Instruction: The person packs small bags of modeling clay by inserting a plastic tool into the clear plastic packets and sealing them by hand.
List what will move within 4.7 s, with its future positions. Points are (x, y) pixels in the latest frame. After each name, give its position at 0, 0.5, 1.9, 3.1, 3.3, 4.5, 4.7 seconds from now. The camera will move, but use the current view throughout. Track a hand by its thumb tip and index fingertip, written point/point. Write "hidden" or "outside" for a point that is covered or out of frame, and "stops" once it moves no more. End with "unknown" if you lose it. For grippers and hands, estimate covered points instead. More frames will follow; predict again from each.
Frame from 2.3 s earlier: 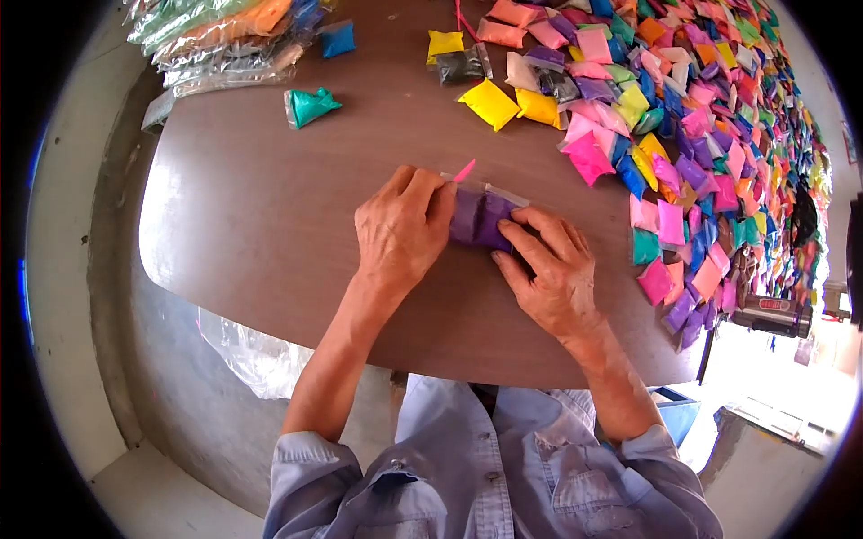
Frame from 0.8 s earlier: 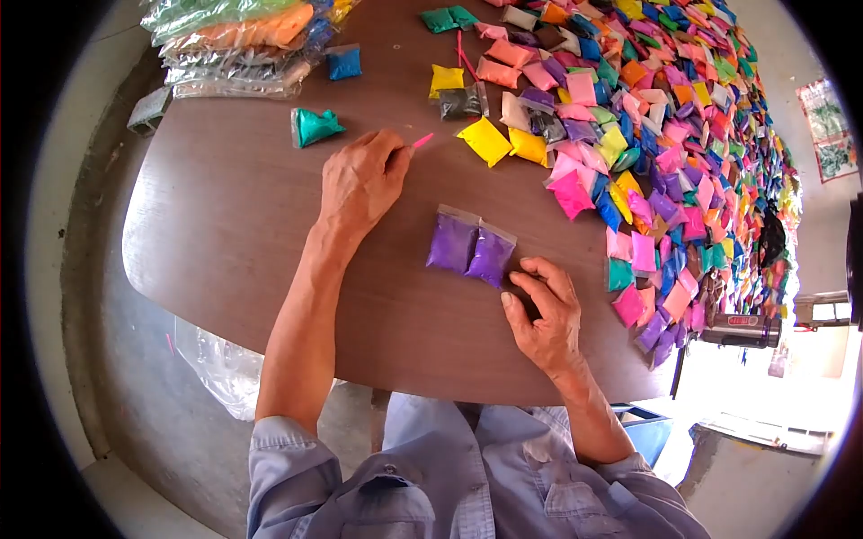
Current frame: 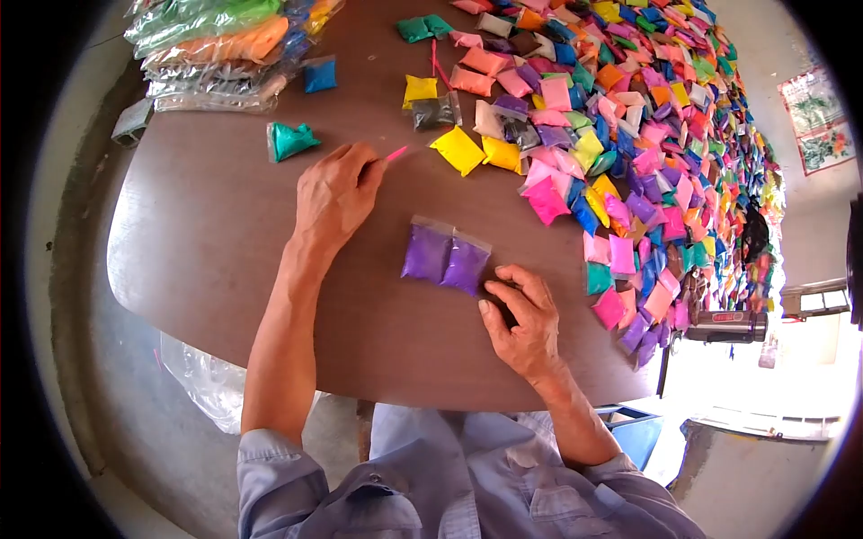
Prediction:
pink plastic clay knife: (383, 162) (383, 159) (363, 223) (419, 275) stops
purple clay packet: hidden hidden (578, 319) (556, 352) stops
left hand: (379, 164)/(367, 163) (377, 161)/(366, 164) (351, 225)/(344, 223) (553, 355)/(540, 344) (552, 350)/(541, 340) stops
right hand: (488, 303)/(492, 285) (556, 183)/(565, 162) (601, 314)/(583, 321) (574, 346)/(572, 334) (572, 350)/(568, 339) stops

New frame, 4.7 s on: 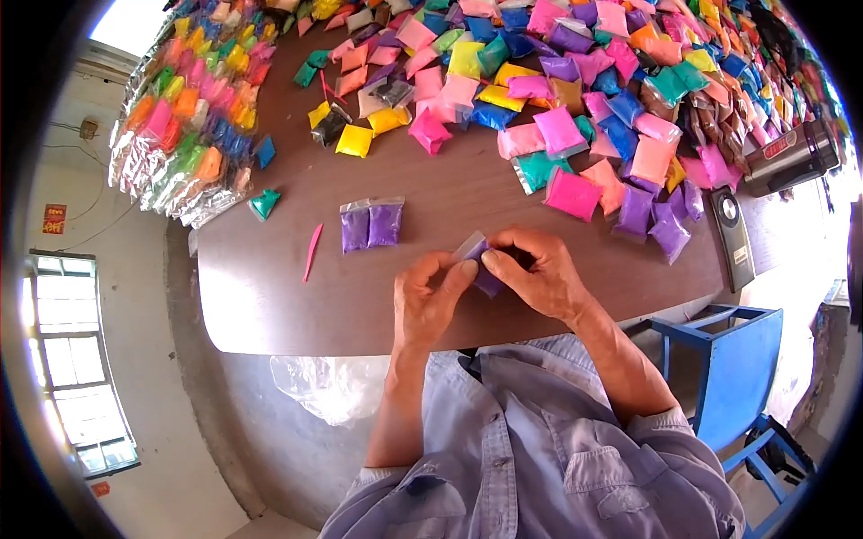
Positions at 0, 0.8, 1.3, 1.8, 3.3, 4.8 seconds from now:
purple clay packet: (480, 264) (495, 247) (492, 246) (486, 253) (484, 266) (489, 247)
left hand: (471, 265)/(466, 264) (505, 272)/(494, 276) (505, 269)/(499, 266) (493, 261)/(494, 259) (469, 256)/(471, 253) (499, 275)/(487, 260)
right hand: (490, 258)/(486, 251) (500, 239)/(502, 243) (497, 241)/(499, 240) (496, 247)/(497, 242) (488, 258)/(490, 251) (498, 240)/(497, 233)

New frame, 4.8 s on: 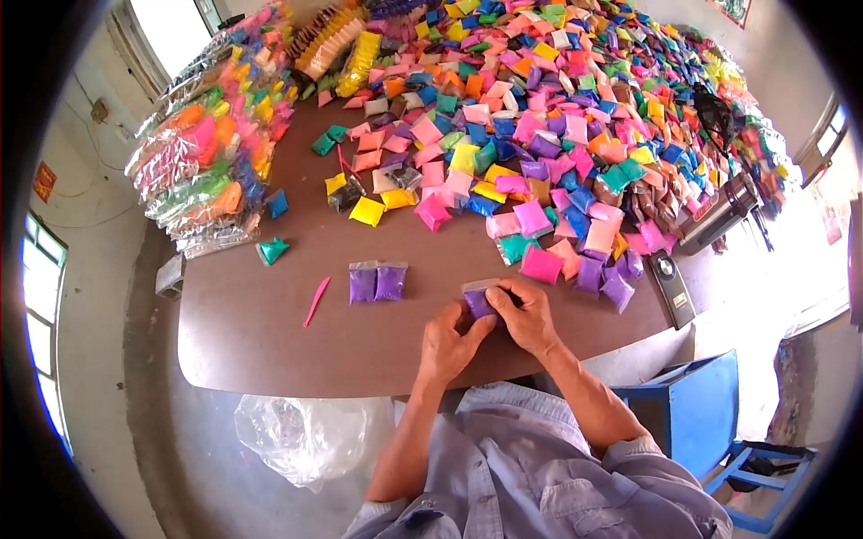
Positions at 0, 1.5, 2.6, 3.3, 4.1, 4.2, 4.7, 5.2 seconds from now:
left hand: (489, 320)/(478, 311) (475, 304)/(473, 309) (470, 303)/(468, 300) (477, 307)/(474, 306) stops

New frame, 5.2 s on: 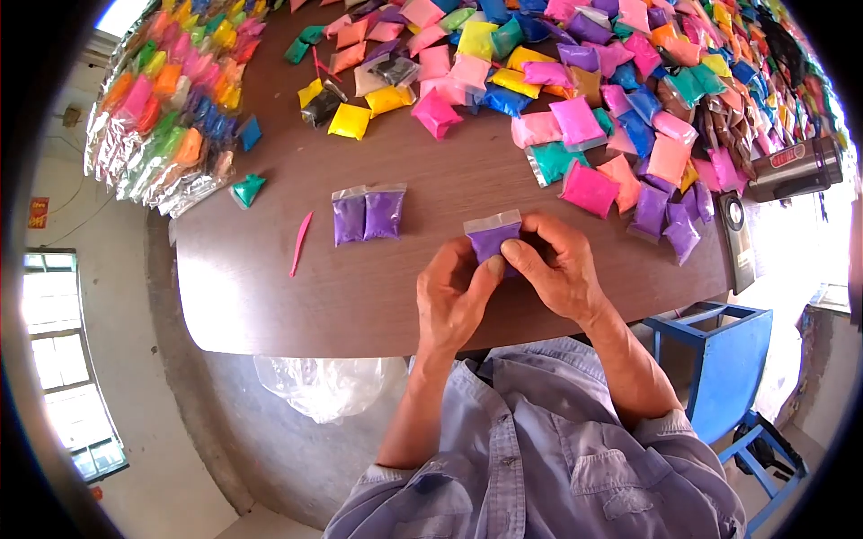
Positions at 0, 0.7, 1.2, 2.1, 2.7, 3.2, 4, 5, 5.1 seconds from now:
purple clay packet: (495, 241) (491, 255) (490, 253) (503, 262) (506, 279) (502, 274) (488, 271) (506, 250) (511, 253)
left hand: (495, 259)/(488, 244) (485, 250)/(477, 251) (483, 255)/(476, 246) (483, 250)/(486, 244) (495, 262)/(497, 257) (498, 265)/(494, 263) (485, 264)/(486, 257) (504, 250)/(505, 241) (507, 257)/(508, 245)
right hand: (506, 248)/(507, 230) (504, 255)/(508, 245) (503, 257)/(509, 247) (519, 256)/(514, 243) (524, 272)/(525, 255) (518, 267)/(520, 251) (510, 258)/(515, 257) (520, 250)/(524, 235) (523, 249)/(527, 234)

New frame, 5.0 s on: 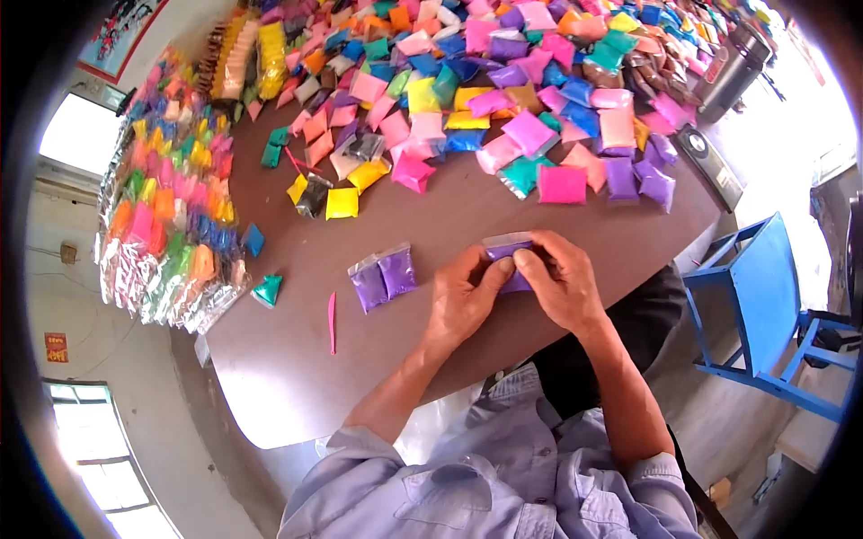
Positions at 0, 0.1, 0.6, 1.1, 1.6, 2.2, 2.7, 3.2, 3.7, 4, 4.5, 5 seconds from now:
left hand: (508, 262)/(507, 255) (513, 266)/(510, 257) (514, 277)/(508, 263) (513, 276)/(507, 260) (507, 271)/(510, 263) (506, 269)/(505, 264) (507, 268)/(507, 259) (512, 275)/(508, 268) (517, 279)/(504, 272) (512, 274)/(504, 261) (510, 271)/(501, 268) (504, 273)/(505, 263)

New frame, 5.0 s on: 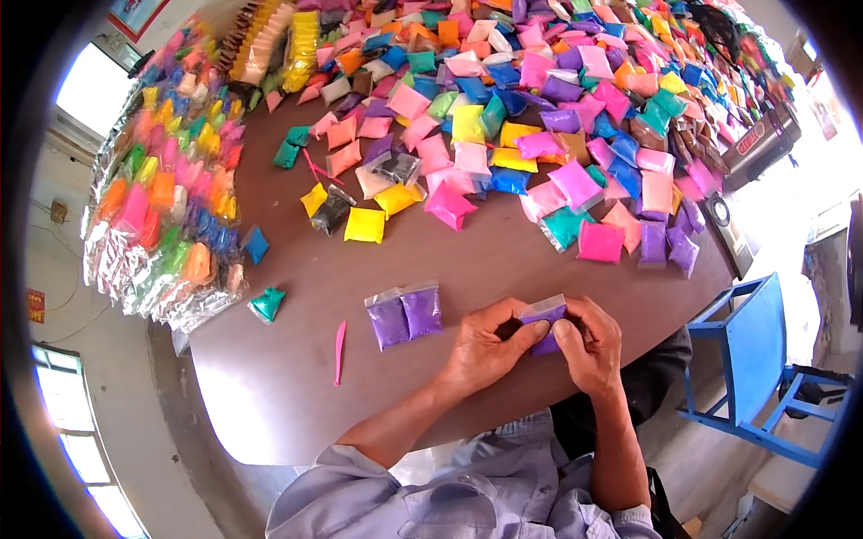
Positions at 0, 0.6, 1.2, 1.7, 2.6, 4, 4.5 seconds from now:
left hand: (540, 328)/(541, 318) (540, 326)/(537, 317) (538, 324)/(538, 316) (530, 317)/(526, 306) stops

